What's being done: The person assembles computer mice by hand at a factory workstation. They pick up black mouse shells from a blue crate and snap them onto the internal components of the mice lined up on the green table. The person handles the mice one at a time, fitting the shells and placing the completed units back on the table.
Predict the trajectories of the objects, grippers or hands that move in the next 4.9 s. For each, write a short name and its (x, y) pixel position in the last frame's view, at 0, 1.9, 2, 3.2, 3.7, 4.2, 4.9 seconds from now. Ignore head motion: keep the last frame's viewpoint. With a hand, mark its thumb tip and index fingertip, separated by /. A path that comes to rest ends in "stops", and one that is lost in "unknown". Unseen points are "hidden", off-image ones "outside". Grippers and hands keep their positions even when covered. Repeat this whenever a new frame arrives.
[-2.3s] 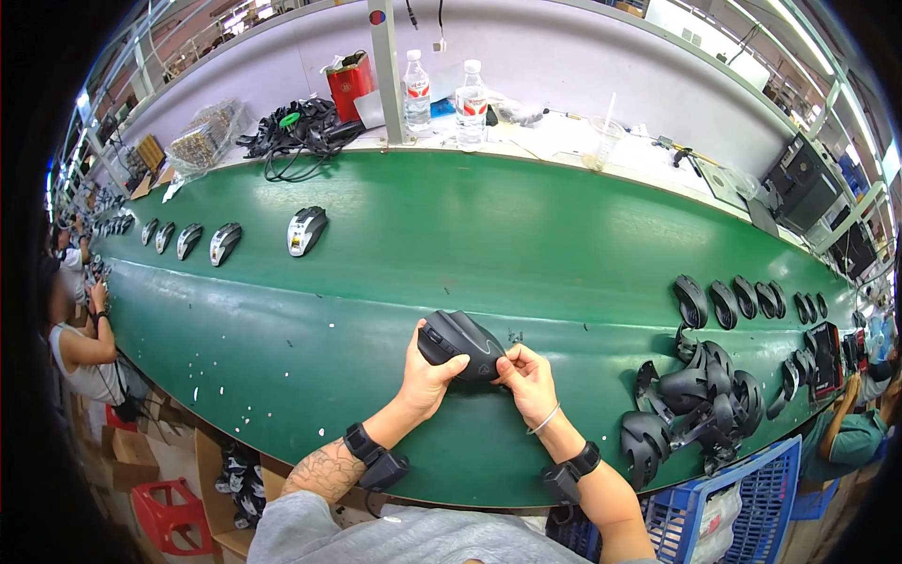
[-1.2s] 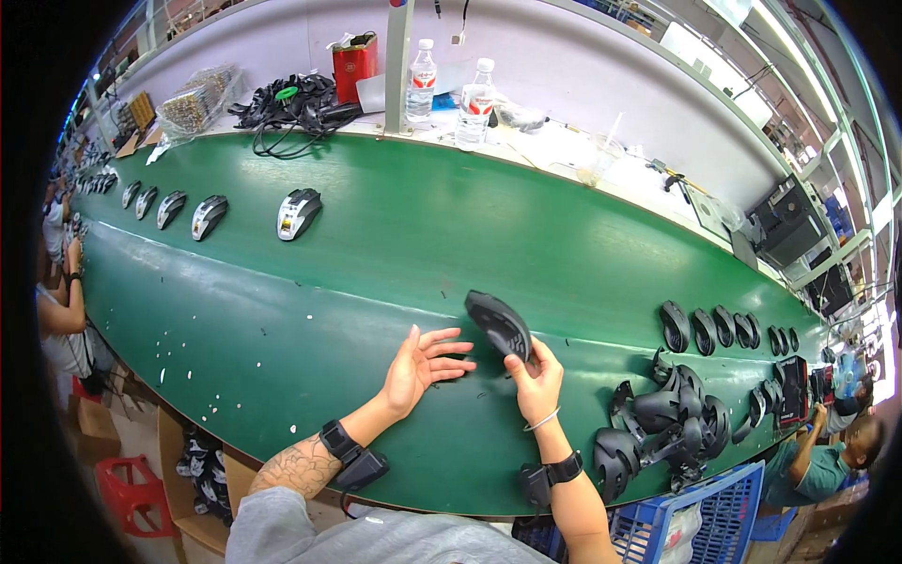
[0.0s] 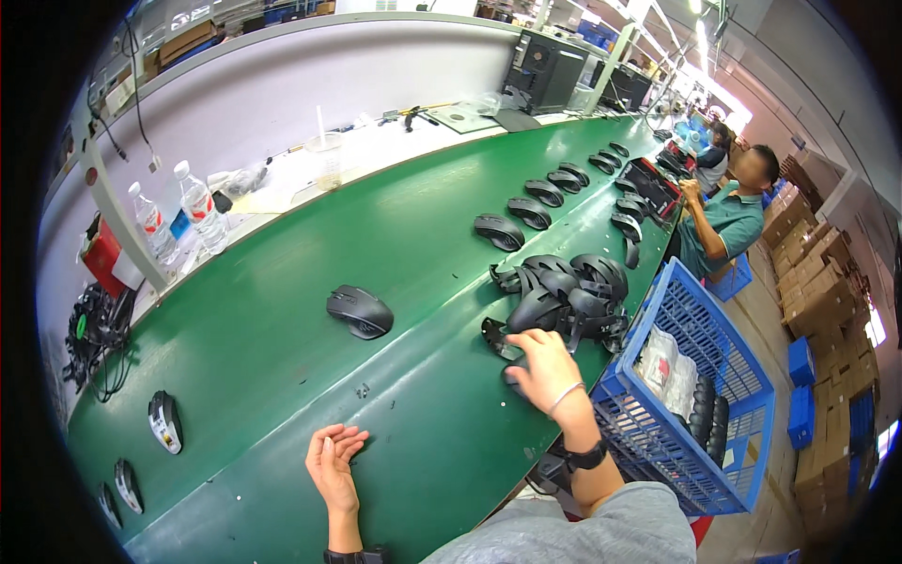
black and silver mouse body: (165, 422) (165, 422) (165, 422) (165, 422) (165, 422) (165, 422) (240, 428)
black mouse top shell: (516, 378) (409, 467) (401, 481) (333, 445) (335, 442) (347, 418) (367, 360)
left hand: (324, 436)/(340, 426) (322, 429)/(346, 425) (317, 429)/(344, 425) (296, 453)/(292, 441) (299, 450)/(299, 436) (314, 432)/(309, 413) (246, 397)/(230, 403)
right hand: (513, 370)/(510, 337) (417, 443)/(404, 435) (402, 461)/(390, 454) (353, 465)/(327, 414) (354, 464)/(329, 419) (364, 438)/(342, 412) (371, 372)/(359, 350)

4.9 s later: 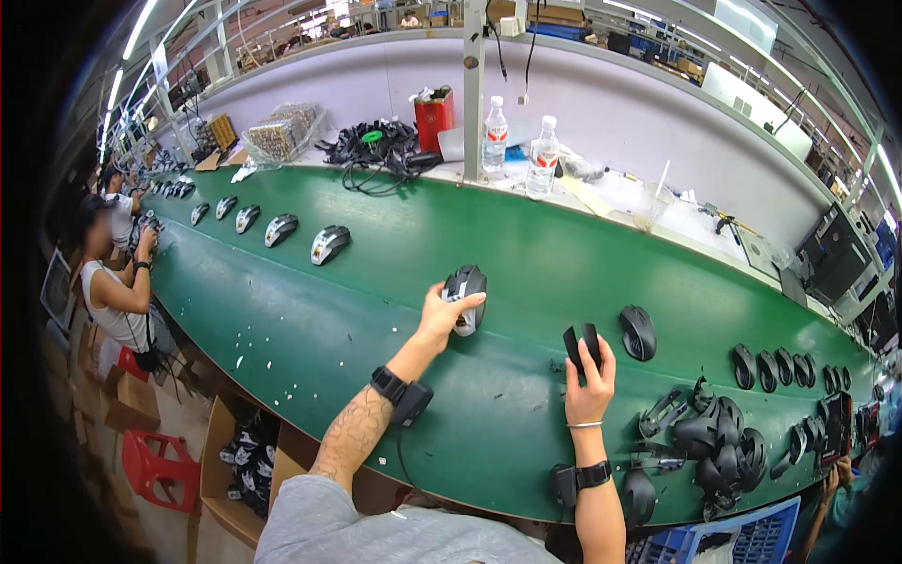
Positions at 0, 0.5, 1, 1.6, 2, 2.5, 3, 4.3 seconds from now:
black and silver mouse body: (465, 299) (483, 338) (499, 351) (504, 348) (506, 351) (502, 356) (523, 352) (582, 324)
black mouse top shell: (582, 350) (578, 343) (505, 350) (510, 344) (512, 347) (508, 351) (527, 348) (584, 322)
left hand: (474, 292)/(453, 285) (481, 329)/(486, 325) (487, 344)/(497, 338) (511, 371)/(493, 337) (508, 371)/(496, 340) (472, 335)/(491, 340) (470, 333)/(505, 356) (504, 354)/(520, 367)
right hand: (571, 361)/(582, 340) (566, 363)/(593, 334) (503, 390)/(534, 356) (520, 381)/(534, 361) (534, 381)/(530, 385) (518, 386)/(537, 361) (530, 383)/(538, 365) (648, 403)/(655, 381)

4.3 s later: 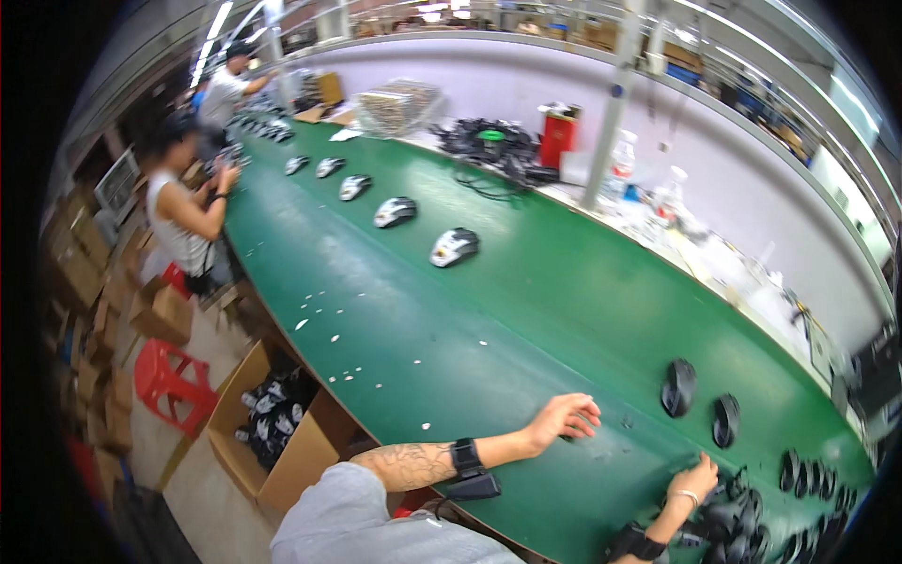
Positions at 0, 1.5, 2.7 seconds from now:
left hand: (585, 397)/(593, 413) (597, 413)/(601, 420) (601, 414)/(600, 418)
right hand: (690, 476)/(703, 456) (673, 443)/(677, 438) (598, 445)/(634, 412)

